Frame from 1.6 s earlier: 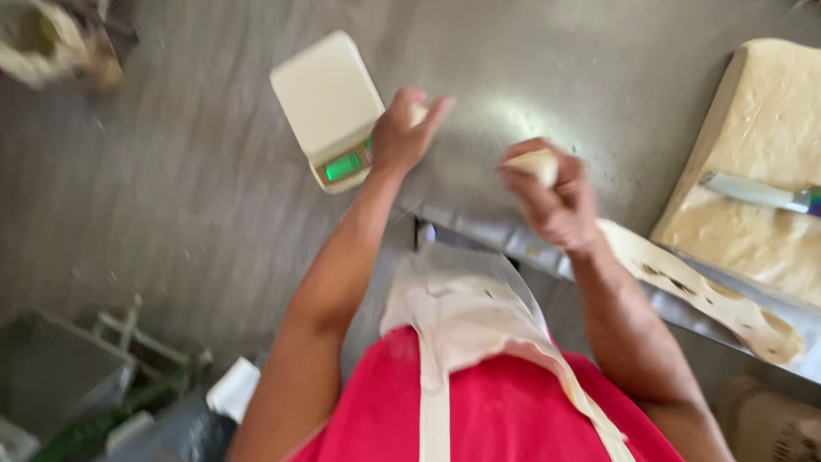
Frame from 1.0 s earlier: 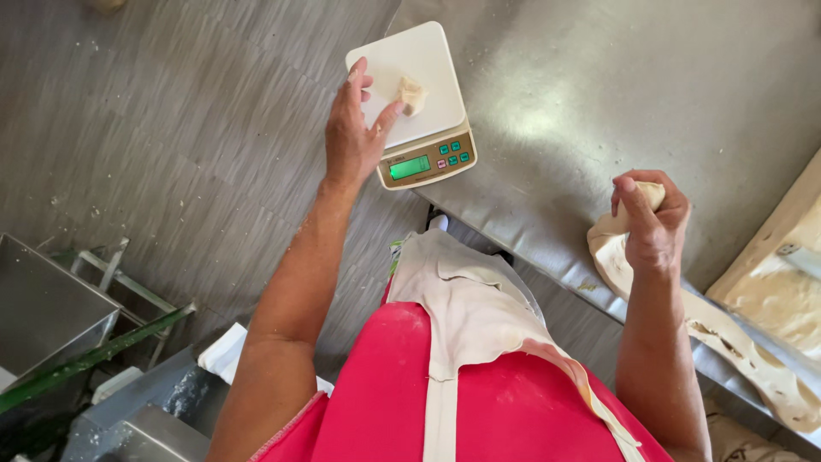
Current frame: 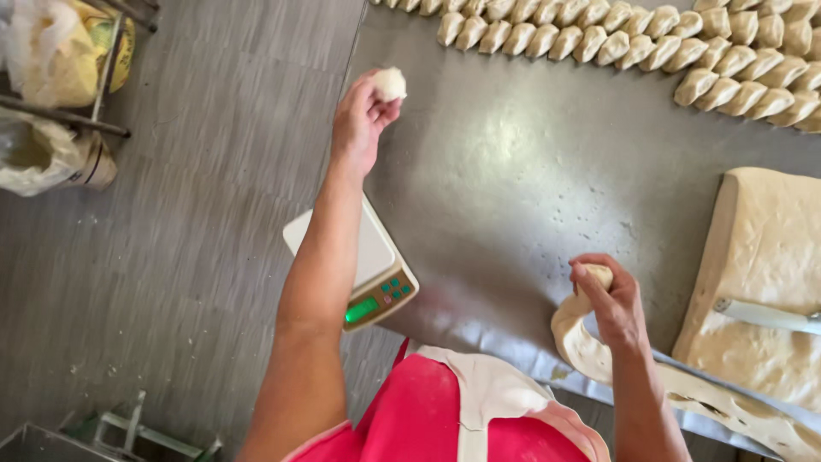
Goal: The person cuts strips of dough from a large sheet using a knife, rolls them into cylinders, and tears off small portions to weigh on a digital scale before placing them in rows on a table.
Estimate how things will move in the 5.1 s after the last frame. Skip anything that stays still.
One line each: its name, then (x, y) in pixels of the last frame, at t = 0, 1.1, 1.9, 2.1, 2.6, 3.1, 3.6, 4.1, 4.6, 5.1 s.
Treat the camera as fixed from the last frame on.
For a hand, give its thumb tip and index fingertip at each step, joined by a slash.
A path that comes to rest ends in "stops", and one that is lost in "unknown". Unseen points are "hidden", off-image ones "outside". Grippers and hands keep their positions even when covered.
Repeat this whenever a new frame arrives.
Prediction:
long dough strip: (673, 385) (669, 389) (704, 392) (685, 396) (681, 371) (716, 407) (709, 398) (741, 433) (731, 390) (736, 405)
small dough piece: (389, 85) (499, 50) stops
small dough piece: hidden (533, 188) (433, 20) (440, 25) (458, 38) (475, 49) stops
small dough piece: hidden hidden hidden (535, 283) (487, 121) (482, 100) (475, 75) (466, 43) stops
small dough piece: hidden hidden hidden hidden hidden hidden (602, 315) (460, 88) (490, 88) (553, 88)
left hand: (370, 83)/(378, 75) (536, 185)/(527, 166) (453, 60)/(449, 59) (535, 277)/(538, 255) (508, 139)/(489, 122) unknown
right hand: (577, 268)/(574, 263) (527, 268)/(526, 266) (555, 301)/(605, 238) (527, 290)/(551, 229) (542, 280)/(538, 266) (582, 320)/(636, 275) (550, 290)/(558, 265) (602, 321)/(608, 310) (600, 319)/(676, 266) (575, 303)/(578, 285)

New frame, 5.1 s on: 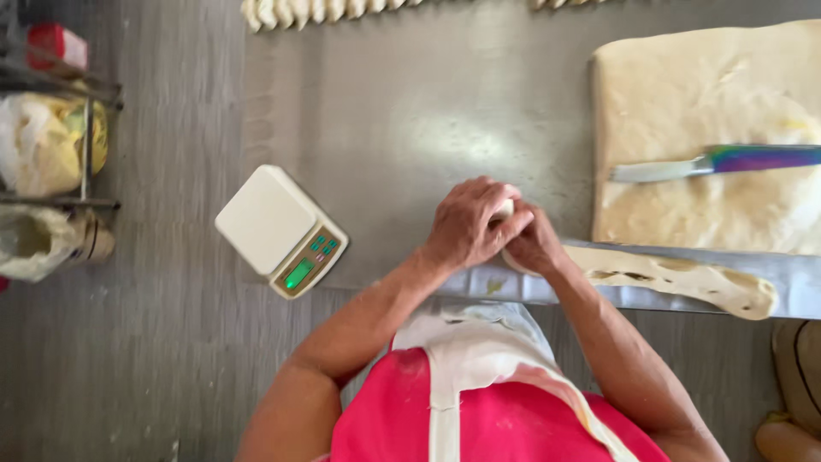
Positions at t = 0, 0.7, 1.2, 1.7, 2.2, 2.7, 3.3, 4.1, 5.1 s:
long dough strip: (641, 272) (692, 262) (643, 260) (662, 268) (672, 280) (641, 239) (690, 255) (703, 288) (680, 277)
small dough piece: (503, 209) hidden hidden outside stops
small dough piece: hidden hidden (542, 198) (495, 71) outside stops
small dough piece: hidden hidden hidden hidden hidden (543, 176) (451, 29) outside outside
small dough piece: hidden hidden hidden hidden hidden hidden hidden (561, 166) outside
left hand: (518, 210)/(509, 192) (505, 8)/(489, 8) (510, 212)/(505, 194) (474, 84)/(457, 67) (481, 89)/(470, 83) (523, 181)/(506, 165) (446, 27)/(435, 22) (570, 158)/(558, 142) (537, 236)/(536, 218)
right hand: (495, 231)/(494, 215) (542, 258)/(557, 232) (494, 228)/(496, 195) (520, 240)/(524, 232) (530, 269)/(579, 198) (493, 215)/(499, 201) (541, 253)/(551, 243) (547, 219)/(542, 209) (527, 256)/(541, 197)

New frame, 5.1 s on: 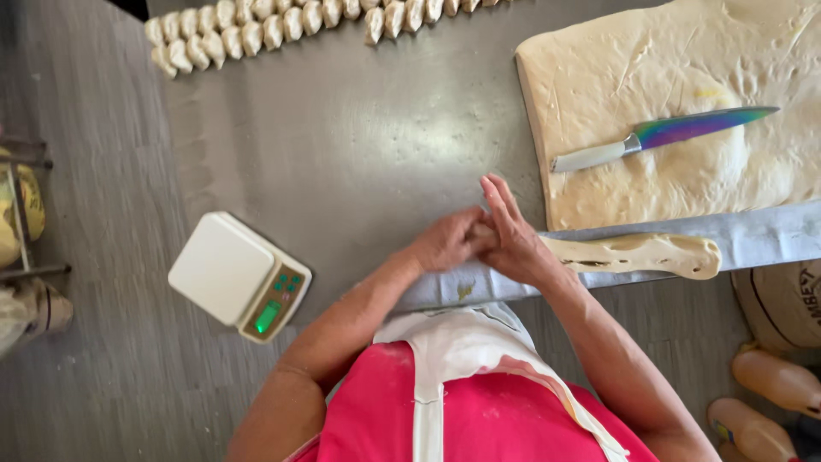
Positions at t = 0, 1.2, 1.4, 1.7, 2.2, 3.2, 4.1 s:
long dough strip: (616, 254) (612, 252) (605, 252) (607, 242) (620, 236) (588, 219) (602, 225)
small dough piece: hidden hidden (475, 222) (481, 160) (340, 37) outside outside
small dough piece: hidden hidden hidden hidden hidden (431, 97) outside
left hand: (486, 228)/(485, 211) (412, 120)/(412, 114) (487, 219)/(489, 200) (494, 154)/(485, 141) (344, 30)/(333, 24) (455, 122)/(436, 115) (491, 197)/(491, 179)
right hand: (482, 248)/(487, 190) (493, 245)/(516, 172) (482, 235)/(488, 182) (480, 211)/(488, 209) (498, 227)/(509, 216) (463, 231)/(466, 222) (489, 219)/(495, 155)

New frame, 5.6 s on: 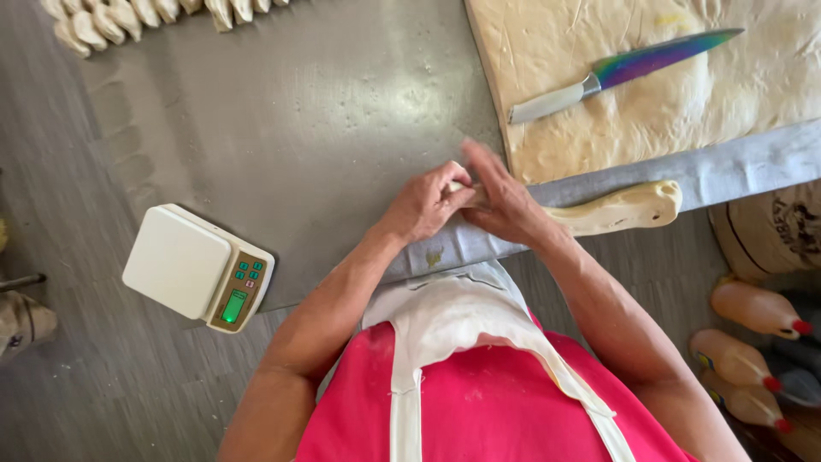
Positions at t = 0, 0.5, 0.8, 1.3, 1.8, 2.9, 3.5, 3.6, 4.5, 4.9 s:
long dough strip: (590, 216) (566, 204) (565, 207) (540, 192) (541, 183) (504, 184) (552, 199) (556, 203) (525, 184) (454, 174)
small dough piece: (458, 190) (397, 70) (284, 18) outside stops
small dough piece: hidden hidden hidden hidden (421, 93) outside stops
small dough piece: hidden hidden hidden hidden hidden (363, 131) (272, 10) (271, 5) outside outside
small dough piece: hidden hidden hidden hidden hidden hidden hidden hidden (379, 90) (253, 22)
left hand: (480, 191)/(476, 180) (417, 74)/(396, 64) (278, 12)/(273, 5) (415, 144)/(415, 131) (426, 91)/(414, 87) (406, 148)/(398, 139) (276, 21)/(270, 12) (278, 12)/(269, 7) (411, 102)/(398, 90) (259, 33)/(254, 27)
right hand: (464, 206)/(468, 145) (457, 207)/(458, 201) (470, 194)/(480, 188) (449, 194)/(446, 121) (429, 167)/(433, 161) (409, 165)/(400, 146) (454, 172)/(462, 153) (463, 183)/(469, 157) (417, 165)/(420, 164) (432, 166)/(435, 149)

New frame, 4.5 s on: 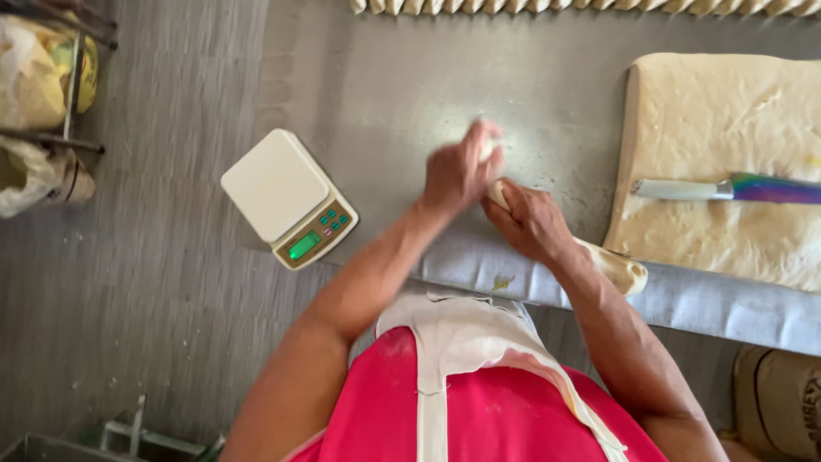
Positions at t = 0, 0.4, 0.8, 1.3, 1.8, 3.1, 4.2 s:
long dough strip: (597, 261) (523, 231) (521, 231) (520, 220) (542, 240) (515, 221) (433, 208)
small dough piece: (488, 148) (358, 39) outside outside outside outside hidden
small dough piece: hidden hidden hidden (450, 154) (355, 36) (337, 15) hidden
left hand: (498, 152)/(486, 137) (354, 46)/(349, 37) (392, 92)/(389, 81) (465, 148)/(453, 128) (351, 25)/(344, 22) (311, 37)/(308, 34) (411, 101)/(390, 84)
right hand: (488, 214)/(491, 213) (504, 219)/(508, 200) (475, 228)/(499, 155) (452, 195)/(456, 191) (517, 234)/(527, 218) (494, 217)/(500, 204) (433, 194)/(435, 192)

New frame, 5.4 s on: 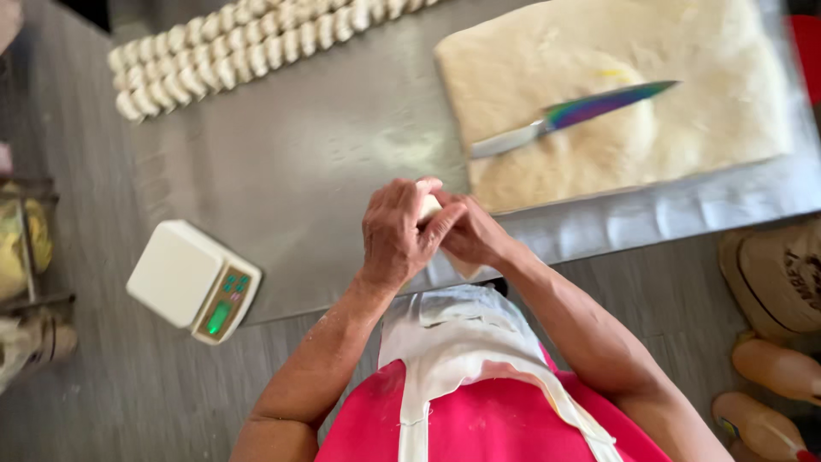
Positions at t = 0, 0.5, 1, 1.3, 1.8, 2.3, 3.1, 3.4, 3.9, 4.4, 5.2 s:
long dough strip: (459, 250) (776, 161) (702, 160) (608, 151) (586, 199) (661, 164) (574, 194) (717, 165) (592, 129) (519, 247) (597, 124)
small dough piece: (427, 207) outside hidden hidden hidden hidden hidden hidden hidden hidden hidden
small dough piece: hidden hidden hidden hidden hidden hidden (576, 27) outside hidden hidden hidden
left hand: (450, 204)/(438, 186) outside outside (619, 165)/(617, 149) (593, 43)/(566, 23) outside (620, 22)/outside outside (611, 141)/(609, 109) (549, 52)/(527, 32) (618, 136)/(610, 112)
right hand: (433, 231)/(429, 221) (752, 153)/(743, 144) (667, 174)/(743, 101) (588, 181)/(632, 103) (594, 187)/(591, 175) (617, 184)/(695, 108) (594, 179)/(589, 166) (672, 180)/(702, 123) (587, 156)/(636, 70) (541, 211)/(546, 188) (573, 160)/(612, 71)

